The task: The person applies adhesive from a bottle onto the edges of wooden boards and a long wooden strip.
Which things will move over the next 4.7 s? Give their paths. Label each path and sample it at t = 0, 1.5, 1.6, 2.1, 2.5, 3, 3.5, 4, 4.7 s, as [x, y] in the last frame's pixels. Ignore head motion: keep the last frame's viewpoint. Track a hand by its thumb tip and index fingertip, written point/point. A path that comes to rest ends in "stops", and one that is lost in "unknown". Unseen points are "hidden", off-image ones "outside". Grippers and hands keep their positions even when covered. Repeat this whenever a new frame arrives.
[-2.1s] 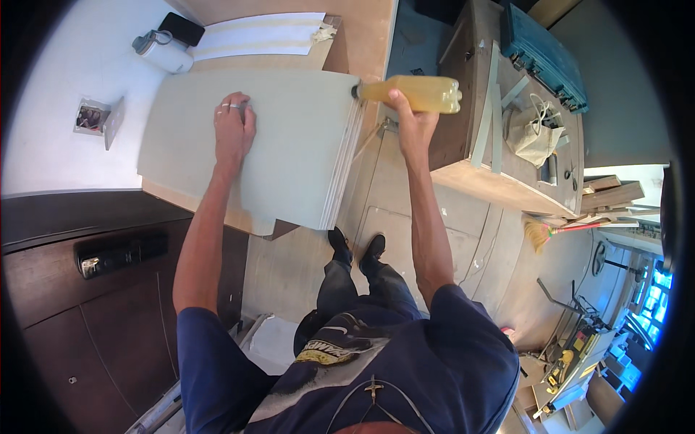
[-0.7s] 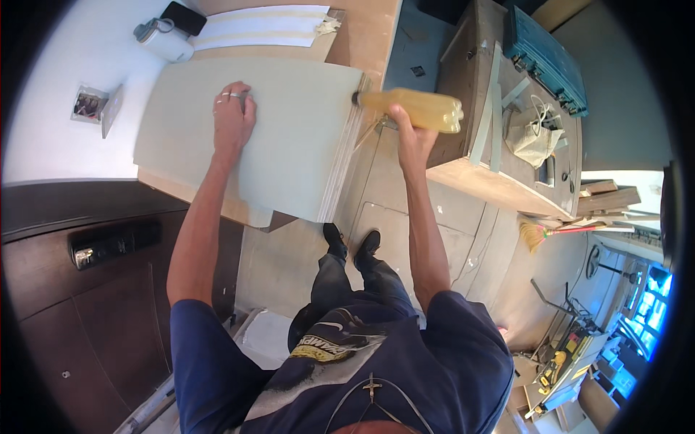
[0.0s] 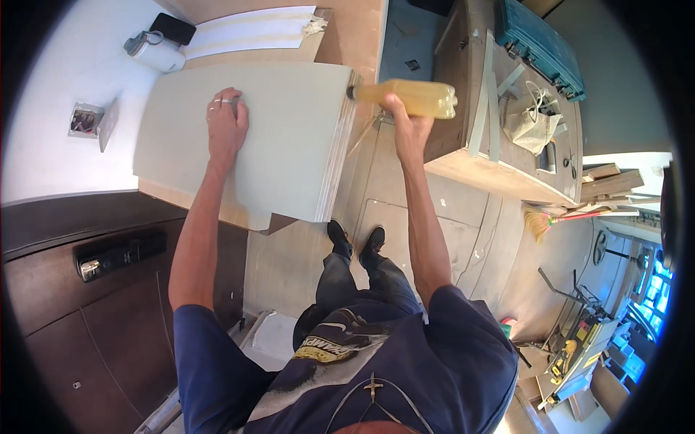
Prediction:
plastic bottle of yellow adhesive with black cap: [405, 98] [405, 114] [408, 108] [413, 101] [407, 119] [396, 128] [392, 139] [396, 126] [398, 130]
right hand: [386, 97]/[391, 91] [389, 103]/[396, 98] [391, 105]/[397, 101] [399, 100]/[402, 96] [411, 114]/[405, 108] [381, 130]/[386, 123] [374, 133]/[381, 125] stops

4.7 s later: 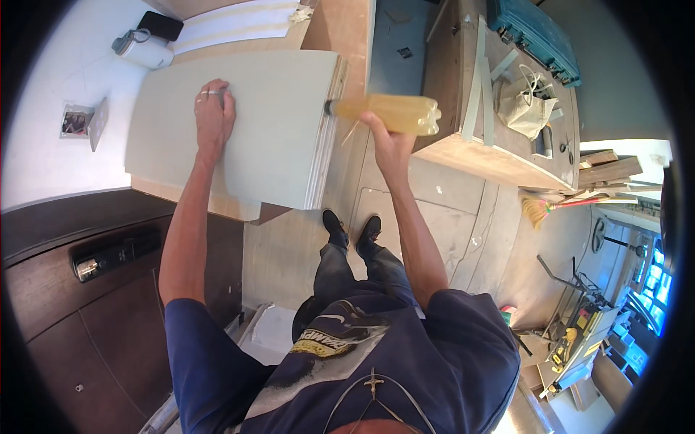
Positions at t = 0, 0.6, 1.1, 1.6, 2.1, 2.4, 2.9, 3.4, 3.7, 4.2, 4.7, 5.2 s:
plastic bottle of yellow adhesive with black cap: [387, 113] [400, 101] [391, 111] [390, 127] [397, 104] [404, 121] [408, 102] [394, 116] [385, 134] [374, 162] [386, 141] [383, 135]
right hand: [361, 117]/[368, 106] [391, 97]/[392, 91] [379, 115]/[383, 104] [371, 121]/[378, 112] [380, 106]/[385, 100] [401, 118]/[398, 113] [409, 98]/[401, 94] [393, 112]/[390, 104] [375, 136]/[378, 124] [356, 156]/[364, 142] [378, 141]/[376, 130] [380, 133]/[376, 124]

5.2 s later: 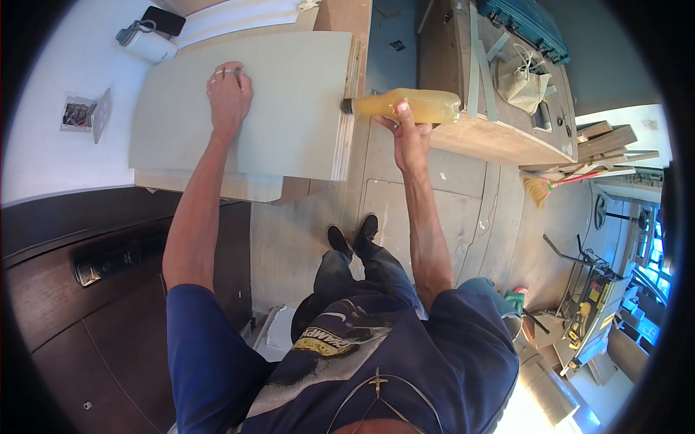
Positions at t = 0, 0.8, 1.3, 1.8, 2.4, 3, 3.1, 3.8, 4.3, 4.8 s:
plastic bottle of yellow adhesive with black cap: [404, 105] [403, 106] [404, 113] [410, 114] [404, 123] [415, 85] [415, 88] [409, 98] [415, 113] [408, 108]
right hand: [401, 102]/[395, 96] [381, 109]/[385, 98] [386, 118]/[390, 108] [408, 110]/[402, 103] [384, 122]/[391, 112] [408, 84]/[404, 78] [415, 84]/[407, 79] [396, 95]/[398, 89] [411, 111]/[404, 104] [410, 105]/[402, 99]

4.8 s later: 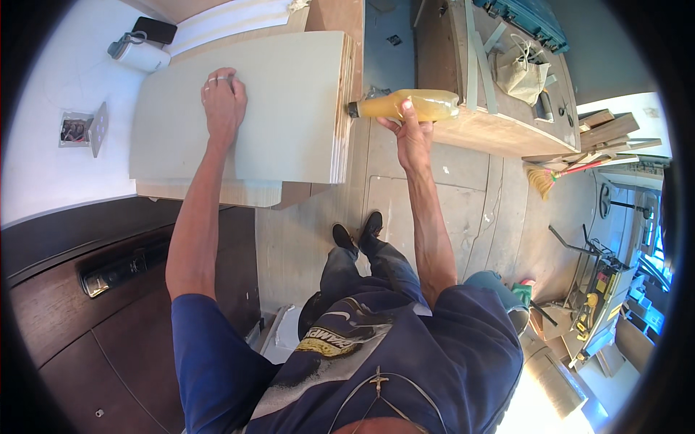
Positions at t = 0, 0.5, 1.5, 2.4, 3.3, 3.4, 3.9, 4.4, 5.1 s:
plastic bottle of yellow adhesive with black cap: [405, 105] [407, 101] [404, 80] [399, 133] [397, 138] [395, 162] [404, 154] [398, 180] [395, 182]
right hand: [406, 102]/[398, 97] [390, 103]/[391, 98] [389, 77]/[390, 71] [401, 130]/[392, 123] [374, 143]/[382, 131] [379, 159]/[384, 147] [407, 152]/[400, 142] [383, 175]/[387, 162] [385, 175]/[386, 163]

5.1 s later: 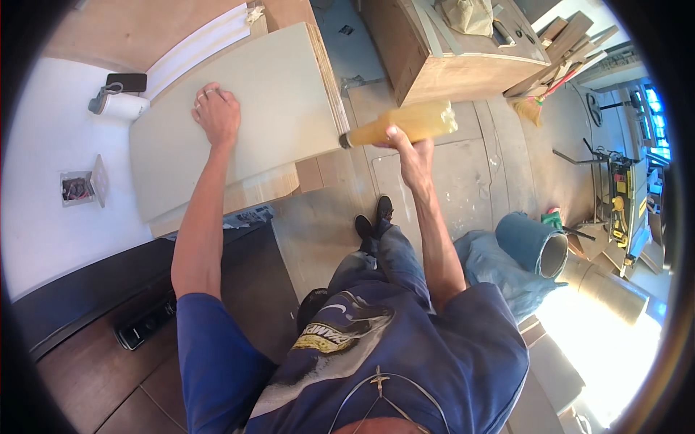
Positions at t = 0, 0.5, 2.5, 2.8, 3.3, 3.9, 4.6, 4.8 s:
plastic bottle of yellow adhesive with black cap: [401, 126] [404, 122] [404, 121] [403, 123] [404, 97] [402, 124] [393, 83] [403, 114]
right hand: [389, 121]/[386, 113] [392, 123]/[390, 117] [392, 121]/[389, 116] [388, 122]/[387, 116] [406, 92]/[397, 90] [387, 123]/[386, 115] [382, 89]/[380, 84] [396, 110]/[392, 105]

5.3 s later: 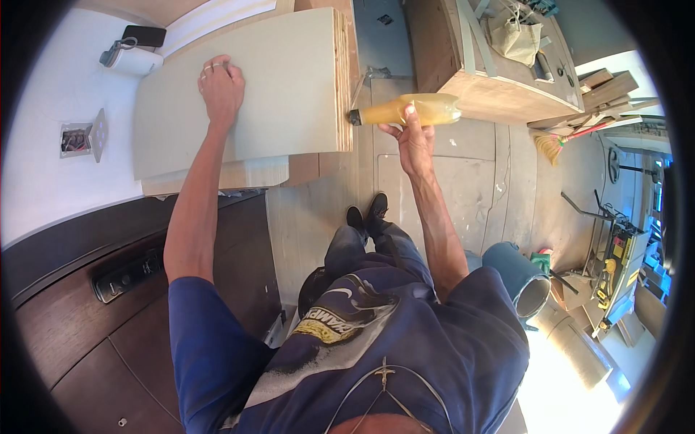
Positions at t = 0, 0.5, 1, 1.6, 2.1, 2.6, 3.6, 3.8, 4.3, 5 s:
plastic bottle of yellow adhesive with black cap: [407, 111] [406, 112] [405, 85] [410, 124] [413, 118] [403, 131] [400, 104] [399, 85] [412, 98] [402, 119]
right hand: [411, 107]/[402, 101] [390, 118]/[392, 111] [389, 85]/[390, 79] [395, 121]/[395, 116] [415, 116]/[406, 110] [388, 134]/[388, 124] [379, 105]/[383, 97] [380, 88]/[383, 80] [415, 93]/[404, 89] [383, 118]/[387, 110]

